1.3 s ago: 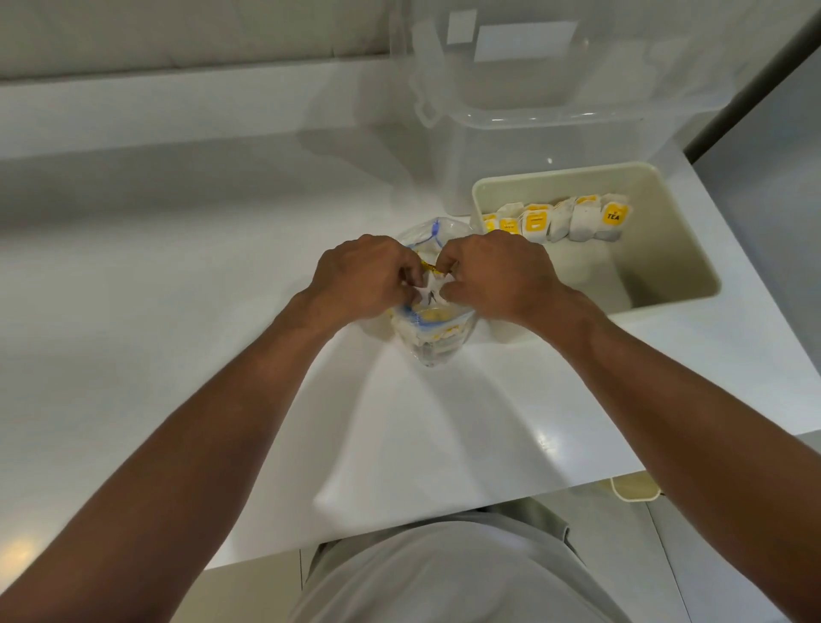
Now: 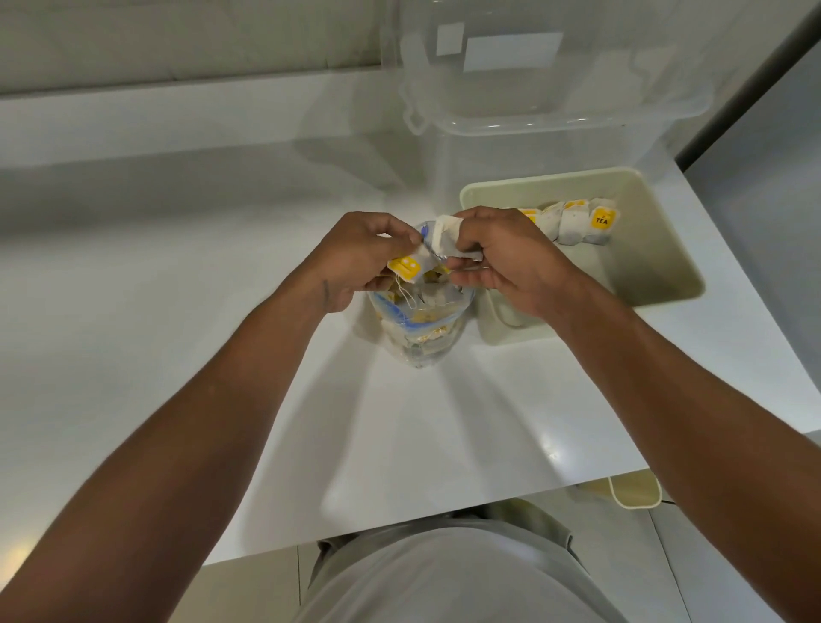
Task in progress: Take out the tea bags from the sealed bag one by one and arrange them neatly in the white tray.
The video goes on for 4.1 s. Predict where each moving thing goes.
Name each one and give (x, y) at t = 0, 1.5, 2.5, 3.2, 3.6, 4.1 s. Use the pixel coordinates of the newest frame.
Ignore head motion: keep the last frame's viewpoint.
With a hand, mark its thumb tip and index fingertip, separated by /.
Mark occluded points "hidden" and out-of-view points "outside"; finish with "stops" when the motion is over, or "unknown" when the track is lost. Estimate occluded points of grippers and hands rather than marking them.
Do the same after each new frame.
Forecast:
tea bag with yellow tag: (410, 266) (436, 275) (416, 247) (481, 219) (497, 233) (485, 250)
tea bag with yellow tag: (448, 238) (459, 233) (457, 254) (520, 212) (548, 219) (512, 248)
left hand: (418, 241)/(420, 243) (432, 285)/(442, 269) (419, 229)/(415, 224) (489, 200)/(486, 200) (502, 210)/(506, 209) (500, 218)/(488, 214)
right hand: (458, 240)/(439, 230) (465, 224)/(468, 223) (463, 243)/(461, 236) (528, 195)/(523, 194) (548, 211)/(548, 199) (519, 245)/(516, 233)

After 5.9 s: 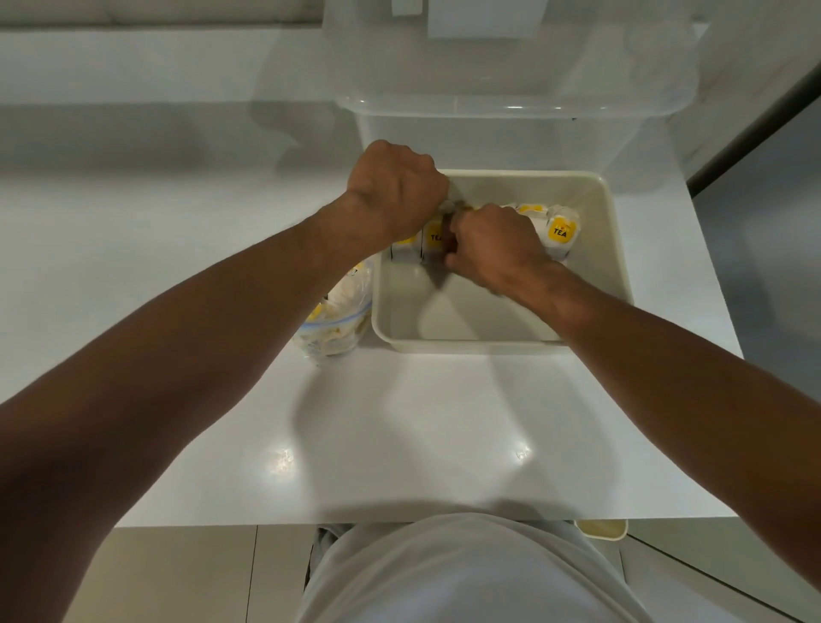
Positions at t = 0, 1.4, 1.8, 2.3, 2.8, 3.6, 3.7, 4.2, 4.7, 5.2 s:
tea bag with yellow tag: (405, 247) hidden hidden (393, 229) stops
tea bag with yellow tag: hidden hidden hidden hidden (310, 289) (322, 237) (330, 226) (303, 176) (296, 243) (336, 215)
left hand: (399, 191)/(400, 206) (293, 236)/(317, 241) (282, 256)/(314, 248) (292, 261)/(314, 252) (299, 257)/(291, 255) (297, 229)/(297, 226) (292, 237)/(310, 233) (292, 241)/(307, 244) (302, 236)/(300, 227) (317, 258)/(291, 254)
right hand: (451, 253)/(459, 240) (344, 249)/(344, 246) (314, 265)/(313, 264) (288, 287)/(310, 284) (323, 273)/(322, 272) (326, 219)/(322, 219) (329, 207)/(326, 206) (305, 156)/(302, 153) (296, 257)/(314, 225) (340, 217)/(348, 212)

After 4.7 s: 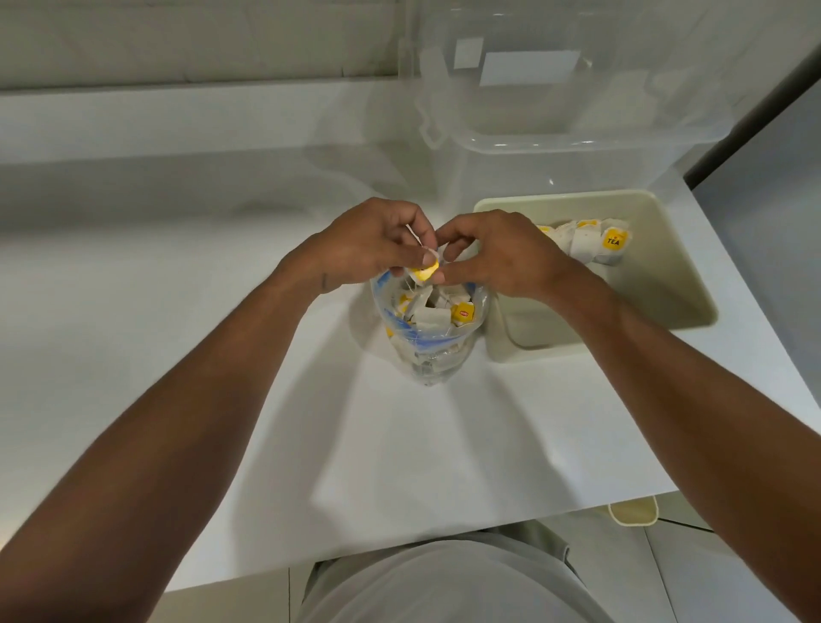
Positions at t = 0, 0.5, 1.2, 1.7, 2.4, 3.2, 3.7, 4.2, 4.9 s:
tea bag with yellow tag: (425, 267) (458, 240) (463, 249) (469, 255) (593, 219) (581, 261) (586, 258) (575, 253) (575, 251)
tea bag with yellow tag: hidden (451, 289) (426, 270) (431, 253) (542, 224) (554, 263) (552, 259) stops
left hand: (434, 260)/(429, 253) (453, 278)/(415, 279) (428, 253)/(428, 252) (435, 241)/(438, 241) (540, 213)/(545, 210) (557, 241)/(566, 242) (554, 240)/(559, 242) (553, 226)/(559, 226) (541, 238)/(536, 238)
right hand: (429, 280)/(433, 251) (463, 241)/(469, 236) (469, 245)/(471, 244) (474, 244)/(471, 239) (599, 208)/(595, 201) (585, 245)/(579, 249) (590, 248)/(584, 248) (580, 234)/(569, 235) (577, 231)/(586, 232)

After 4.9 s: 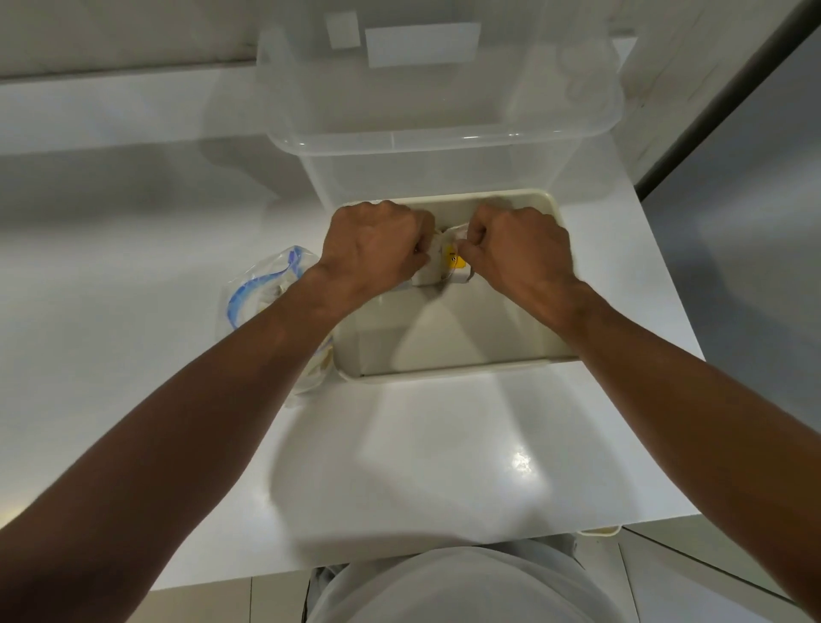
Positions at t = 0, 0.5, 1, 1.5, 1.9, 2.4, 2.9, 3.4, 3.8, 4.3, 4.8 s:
tea bag with yellow tag: (457, 262) (453, 261) (442, 262) (430, 263) (419, 263) (419, 263) (419, 263) hidden hidden hidden hidden
tea bag with yellow tag: hidden hidden hidden hidden hidden (266, 316) (263, 292) (297, 282) (304, 289) (304, 287) (311, 288)
tea bag with yellow tag: hidden hidden hidden hidden hidden hidden hidden hidden hidden (260, 286) (276, 307)
left hand: (419, 247)/(414, 247) (417, 261)/(421, 258) (406, 254)/(414, 242) (329, 267)/(330, 259) (257, 302)/(269, 292) (262, 317)/(253, 319) (270, 298)/(260, 276) (288, 318)/(304, 305) (271, 288)/(273, 295) (257, 295)/(279, 282) (262, 314)/(276, 286)
right hand: (461, 240)/(476, 240) (465, 264)/(456, 260) (432, 245)/(438, 250) (343, 267)/(353, 266) (290, 293)/(281, 278) (269, 304)/(273, 296) (241, 270)/(267, 280) (307, 286)/(295, 262) (313, 280)/(304, 262) (311, 271)/(295, 266) (319, 271)/(301, 268)

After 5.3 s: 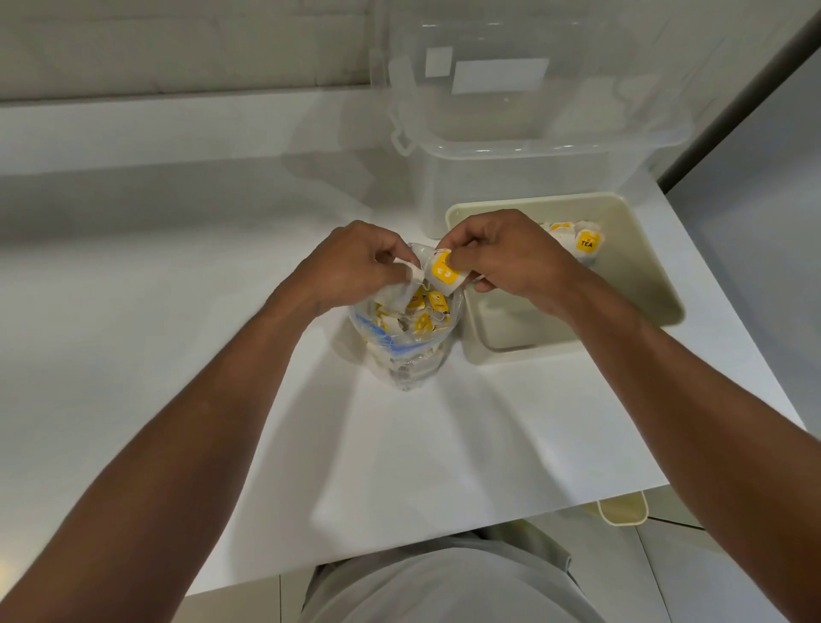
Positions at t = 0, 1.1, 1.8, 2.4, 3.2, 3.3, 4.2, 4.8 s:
tea bag with yellow tag: (446, 271) (435, 292) (440, 285) (544, 251) (588, 257) (592, 267) (582, 249) (586, 244)
tea bag with yellow tag: (403, 285) (407, 269) (406, 279) (506, 251) (569, 266) (572, 271) (560, 251) (560, 246)
left hand: (411, 274)/(420, 270) (401, 282)/(413, 262) (408, 282)/(417, 257) (510, 245)/(520, 231) (567, 256)/(577, 251) (568, 256)/(577, 250) (558, 234)/(549, 228) (568, 284)/(567, 269)
right hand: (453, 261)/(438, 256) (433, 288)/(433, 284) (441, 273)/(438, 268) (562, 244)/(560, 235) (616, 244)/(603, 244) (623, 237)/(609, 243) (617, 225)/(610, 226) (591, 277)/(584, 281)

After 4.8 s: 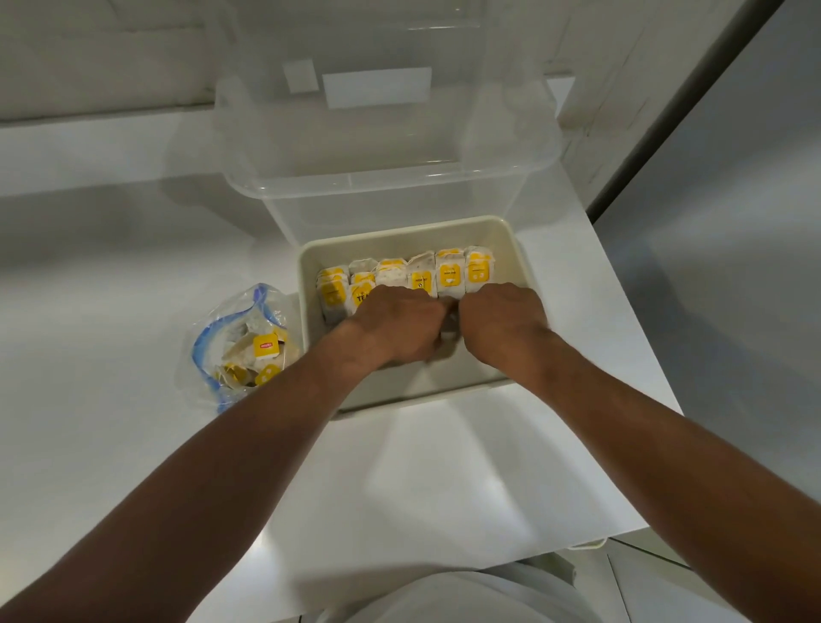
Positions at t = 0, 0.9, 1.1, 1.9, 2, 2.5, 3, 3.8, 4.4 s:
tea bag with yellow tag: hidden hidden hidden hidden hidden (214, 349) (241, 339) (258, 326) (258, 326)
left hand: (447, 324)/(453, 304) (371, 302)/(374, 287) (313, 307)/(315, 294) (216, 393)/(236, 375) (220, 386)/(233, 379) (195, 340)/(219, 336) (268, 377)/(254, 374) (194, 316)/(200, 310) (217, 339)/(227, 316)
right hand: (475, 315)/(472, 318) (395, 302)/(393, 304) (312, 311)/(319, 311) (258, 362)/(246, 354) (255, 363)/(243, 357) (214, 355)/(225, 335) (242, 328)/(253, 335) (263, 326)/(264, 321) (263, 319)/(262, 316)

